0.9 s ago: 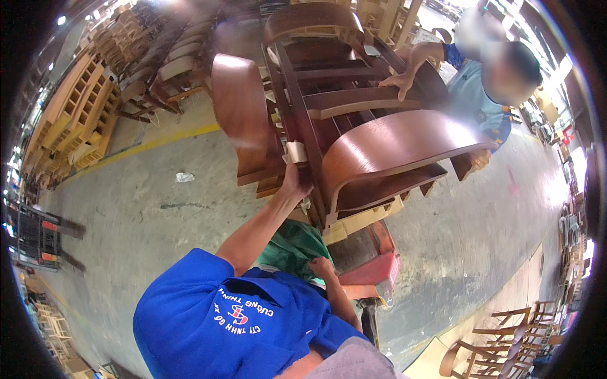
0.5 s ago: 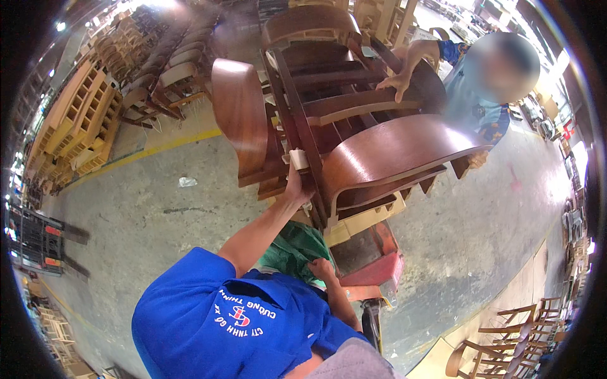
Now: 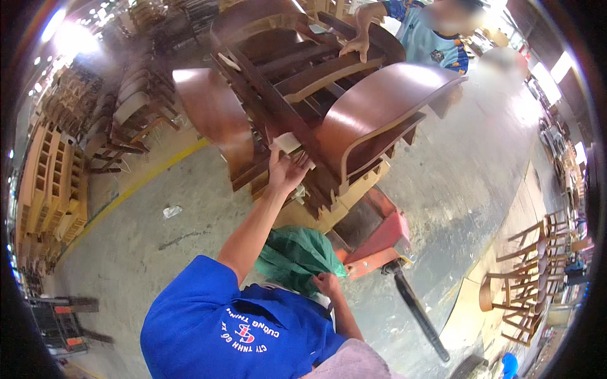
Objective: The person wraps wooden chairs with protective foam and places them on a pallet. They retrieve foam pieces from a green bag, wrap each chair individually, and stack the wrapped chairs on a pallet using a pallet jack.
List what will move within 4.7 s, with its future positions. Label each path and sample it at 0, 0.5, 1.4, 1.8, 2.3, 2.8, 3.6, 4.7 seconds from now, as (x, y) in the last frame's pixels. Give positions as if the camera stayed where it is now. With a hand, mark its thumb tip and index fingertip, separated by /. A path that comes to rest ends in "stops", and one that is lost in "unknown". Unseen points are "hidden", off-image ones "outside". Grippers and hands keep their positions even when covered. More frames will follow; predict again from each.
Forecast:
green plastic bag: (298, 258) (301, 281) (322, 291) (312, 255) (329, 223) (325, 223) (305, 215) (313, 220)
white foam piece: (286, 143) (272, 148) (223, 175) (264, 196) (347, 202) (351, 189) (292, 169) (288, 149)
dark brown wooden chair frame: (330, 76) (330, 76) (330, 76) (330, 76) (330, 76) (317, 83) stops
left hand: (274, 140)/(292, 141) (273, 129)/(290, 128) (242, 176)/(255, 166) (268, 209)/(272, 204) (296, 200)/(300, 199) (298, 150)/(315, 166) (321, 139)/(330, 151) (307, 162)/(318, 164)
right hand: (310, 276)/(317, 280) (304, 312)/(310, 317) (317, 302)/(322, 309) (341, 260)/(342, 264) (347, 208)/(337, 204) (353, 205)/(350, 200) (314, 184)/(309, 185) (317, 191)/(312, 187)

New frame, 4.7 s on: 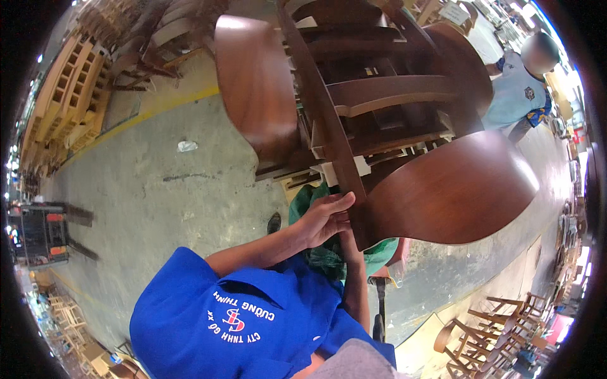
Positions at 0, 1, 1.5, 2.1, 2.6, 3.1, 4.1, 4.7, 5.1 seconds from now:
green plastic bag: (327, 237) (272, 251) (193, 190) (159, 110) (176, 23) hidden hidden hidden hidden
white foam piece: (334, 172) (319, 169) hidden hidden hidden hidden hidden hidden hidden
dark brown wooden chair frame: (391, 93) (411, 93) (411, 93) (411, 93) (411, 93) (408, 91) (403, 94) (407, 100) (403, 95)
folded white foam piece: hidden hidden hidden hidden outside outside (285, 6) stops
left hand: (349, 195)/(358, 196) (231, 252)/(242, 243) (166, 199)/(172, 193) (138, 171)/(144, 177) (261, 0)/outside (305, 9)/(308, 10) (281, 19)/(291, 16) (278, 24)/(288, 18) (266, 19)/(282, 13)
right hand: (344, 216)/(340, 207) (240, 255)/(251, 268) (184, 187)/(190, 193) (144, 111)/(148, 106) outside (293, 28)/(306, 27) (295, 24)/(309, 25) (298, 32)/(309, 30) (285, 16)/(312, 32)

